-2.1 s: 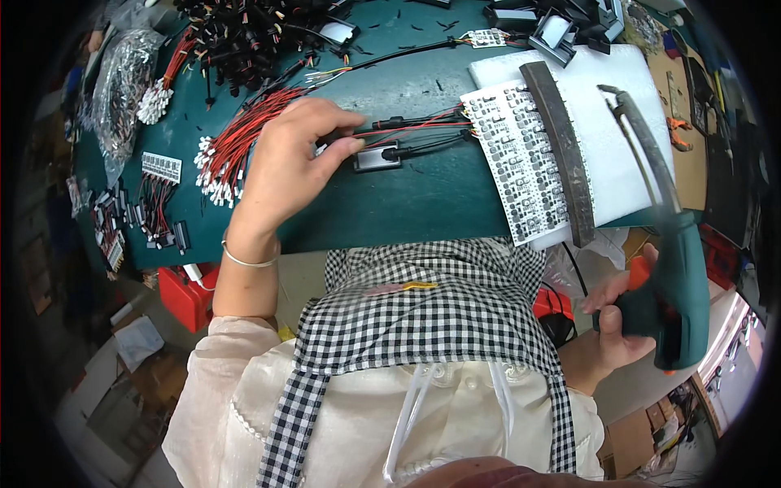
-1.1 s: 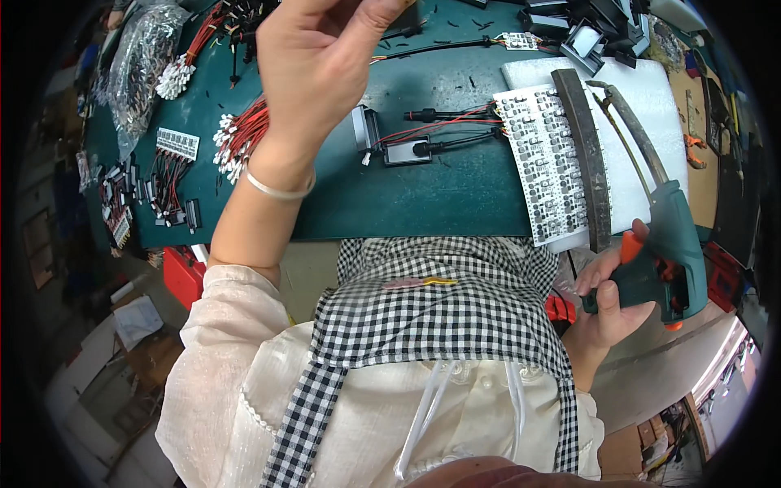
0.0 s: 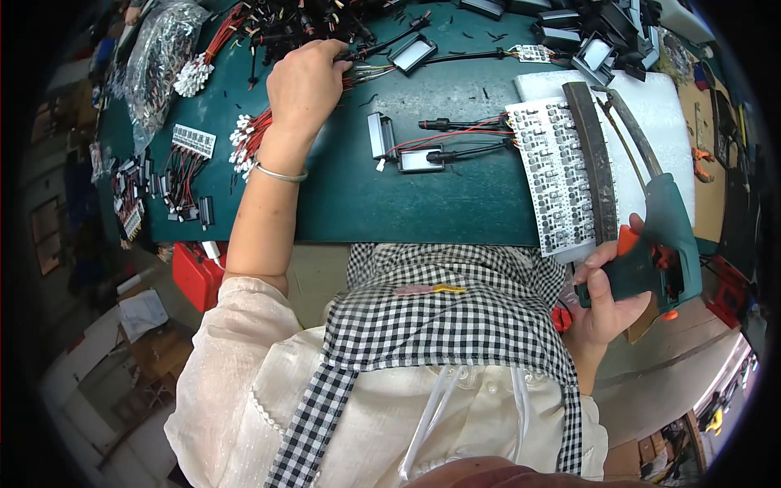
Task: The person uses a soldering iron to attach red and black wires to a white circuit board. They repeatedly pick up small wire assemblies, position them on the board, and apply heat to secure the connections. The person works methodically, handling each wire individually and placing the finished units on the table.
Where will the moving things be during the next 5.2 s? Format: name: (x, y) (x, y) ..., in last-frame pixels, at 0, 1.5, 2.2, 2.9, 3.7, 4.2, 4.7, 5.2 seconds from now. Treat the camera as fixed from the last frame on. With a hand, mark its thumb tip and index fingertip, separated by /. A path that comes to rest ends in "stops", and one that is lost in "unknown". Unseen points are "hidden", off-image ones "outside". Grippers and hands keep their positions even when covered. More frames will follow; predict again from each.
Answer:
green soldering gun: (665, 226) (641, 209) (638, 201) (676, 246) (667, 301) (669, 297) (662, 293) (682, 287)
short black connector cable: hidden (548, 236) (544, 238) (527, 197) (492, 230) (509, 168) (512, 173) (514, 178)
left hand: (339, 59)/(343, 41) (545, 236)/(548, 223) (544, 245)/(542, 225) (527, 205)/(534, 183) (508, 173)/(513, 167) (514, 168)/(516, 157) (496, 172)/(510, 165) (514, 180)/(521, 166)
right hand: (594, 268)/(630, 218) (558, 242)/(596, 201) (551, 247)/(594, 201) (612, 288)/(635, 224) (611, 361)/(630, 284) (614, 356)/(632, 281) (610, 352)/(626, 280) (624, 343)/(644, 274)

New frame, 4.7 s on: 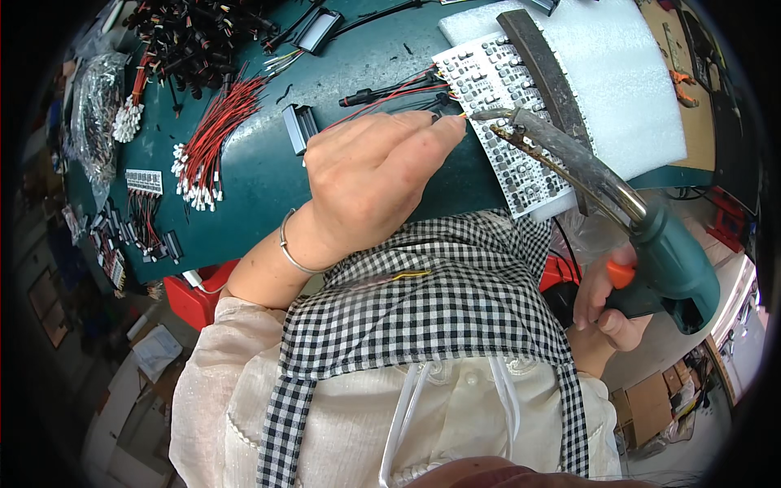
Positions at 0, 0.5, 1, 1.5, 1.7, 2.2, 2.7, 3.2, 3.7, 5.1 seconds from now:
green soldering gun: (663, 246) (686, 238) (620, 132) (620, 130) (620, 133) (626, 131) (639, 150) (621, 128) (619, 130) (649, 211)
short black connector cable: (445, 135) (451, 140) (490, 223) (491, 225) (490, 225) (490, 228) (500, 198) (501, 191) (503, 186) hidden
left hand: (431, 136)/(441, 125) (452, 142)/(455, 124) (510, 199)/(505, 181) (511, 202)/(507, 182) (514, 207)/(504, 182) (510, 198)/(508, 187) (508, 204)/(509, 164) (507, 202)/(510, 172) (510, 193)/(515, 173) (453, 121)/(447, 108)
right hand: (607, 322)/(617, 233) (622, 312)/(637, 225) (522, 208)/(559, 134) (521, 213)/(549, 136) (523, 210)/(561, 134) (529, 206)/(563, 129) (530, 209)/(572, 135) (527, 195)/(561, 127) (525, 196)/(557, 129) (606, 284)/(614, 206)

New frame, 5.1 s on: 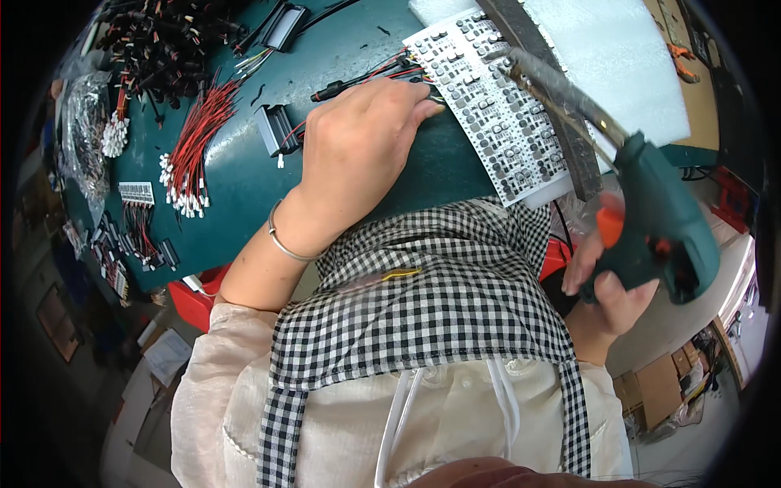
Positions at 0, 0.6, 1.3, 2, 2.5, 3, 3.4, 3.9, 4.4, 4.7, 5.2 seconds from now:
green soldering gun: (653, 195) (639, 202) (622, 191) (653, 190) (641, 214) (610, 210) (604, 215) (640, 213) (649, 225) (643, 227) (616, 230)
short black connector cable: hidden hidden hidden hidden hidden hidden hidden hidden (404, 97) (406, 106) (416, 114)
right hand: (606, 279)/(614, 189) (592, 280)/(598, 200) (566, 277)/(579, 215) (594, 268)/(609, 197) (592, 280)/(606, 208) (560, 273)/(584, 220) (553, 275)/(579, 226) (585, 276)/(603, 204) (594, 288)/(610, 213) (588, 287)/(605, 218) (555, 285)/(582, 227)

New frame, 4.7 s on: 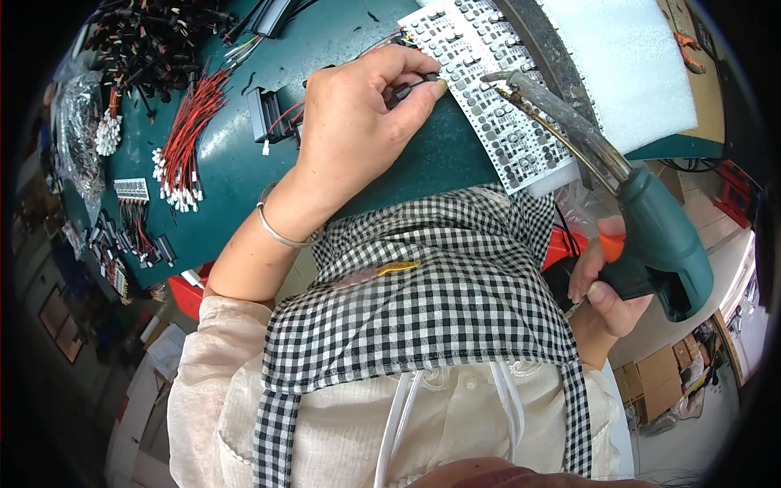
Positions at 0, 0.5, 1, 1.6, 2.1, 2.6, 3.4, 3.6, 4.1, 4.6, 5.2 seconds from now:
green soldering gun: (653, 220) (624, 221) (621, 220) (606, 221) (640, 217) (654, 224) (629, 222) (612, 220) (598, 217) (652, 214) (674, 222)
short black connector cable: (403, 90) (412, 99) (413, 99) (418, 97) (419, 100) (421, 95) hidden hidden hidden hidden (354, 130)
left hand: (431, 88)/(425, 66) (438, 90)/(429, 73) (436, 86)/(426, 75) (432, 87)/(426, 81) (429, 88)/(426, 84) (433, 92)/(434, 83) (423, 94)/(438, 86) (425, 96)/(440, 89) (430, 96)/(436, 93) (427, 97)/(435, 90) (307, 109)/(300, 99)
right hand: (595, 281)/(613, 209) (561, 278)/(589, 218) (553, 277)/(582, 227) (547, 268)/(562, 242) (571, 276)/(590, 217) (591, 283)/(611, 207) (570, 283)/(594, 215) (556, 280)/(574, 233) (543, 269)/(557, 246) (588, 275)/(604, 195) (598, 252)/(648, 214)

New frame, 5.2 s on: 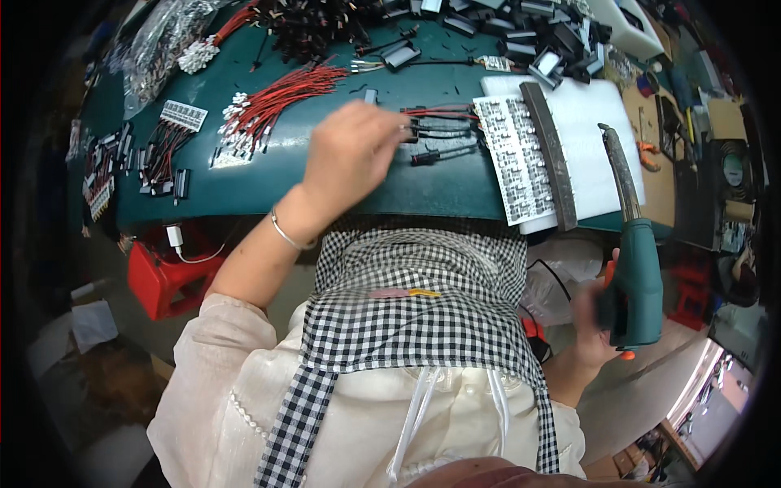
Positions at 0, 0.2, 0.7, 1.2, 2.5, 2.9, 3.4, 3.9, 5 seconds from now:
green soldering gun: (637, 262) (633, 230) (624, 213) (641, 205) (641, 211) (618, 170) (646, 159) (642, 167) (677, 193)
black rectangular housing with shiny face: (399, 55) (399, 55) (532, 217) (567, 225) (572, 233) (545, 223) (575, 207) (597, 215) (606, 206)
red and black wire with white plug: hidden hidden hidden hidden (316, 145) (344, 156) (546, 180) hidden (577, 171)
left hand: (399, 132)/(403, 120) (378, 62)/(375, 49) (518, 228)/(538, 186) (247, 109)/(243, 106) (275, 154)/(272, 148) (336, 148)/(331, 146) (521, 174)/(518, 174) (577, 189)/(578, 187) (571, 168)/(564, 170)
right hand: (579, 294)/(618, 259) (577, 276)/(612, 238) (539, 249)/(593, 202) (562, 243)/(609, 197) (567, 254)/(616, 207) (546, 235)/(588, 177) (590, 220)/(606, 161) (603, 238)/(607, 164) (647, 219)/(644, 177)

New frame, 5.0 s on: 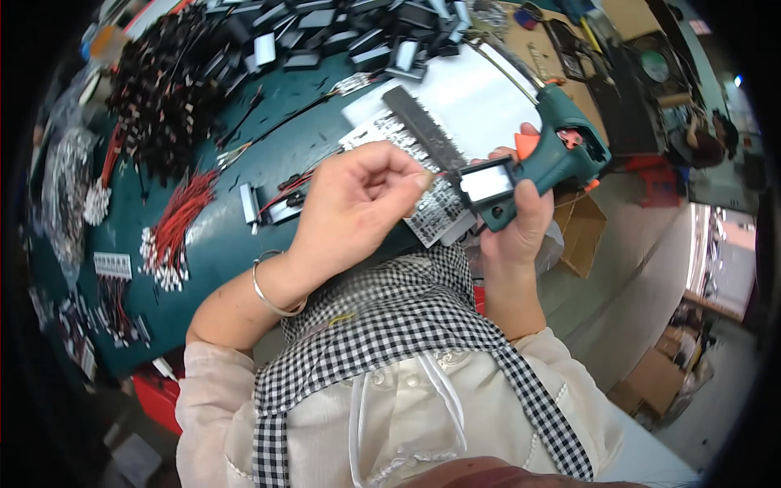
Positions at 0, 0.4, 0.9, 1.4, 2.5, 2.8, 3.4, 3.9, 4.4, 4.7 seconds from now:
green soldering gun: (561, 134) (542, 122) (536, 122) (534, 122) (473, 152) (513, 164) (523, 222) (509, 218) (499, 222) (541, 194)
black rectangular housing with shiny face: (487, 184) (478, 181) (473, 183) (469, 189) (412, 215) hidden hidden hidden hidden hidden
red and black wire with white plug: (434, 177) (432, 177) (431, 183) (430, 184) (353, 170) (337, 167) (345, 180) (357, 167) stops
left hand: (426, 179)/(422, 182) (415, 184)/(410, 186) (413, 193)/(407, 193) (414, 193)/(412, 186) (406, 172)/(409, 178) (343, 170)/(335, 170) (355, 178)/(348, 182) stops
right hand: (527, 187)/(523, 129) (514, 178)/(509, 125) (510, 179)/(504, 128) (503, 186)/(501, 130) (416, 232)/(447, 155) (492, 237)/(485, 174) (519, 284)/(496, 235) (497, 282)/(483, 246) (477, 280)/(485, 254) (530, 261)/(506, 217)

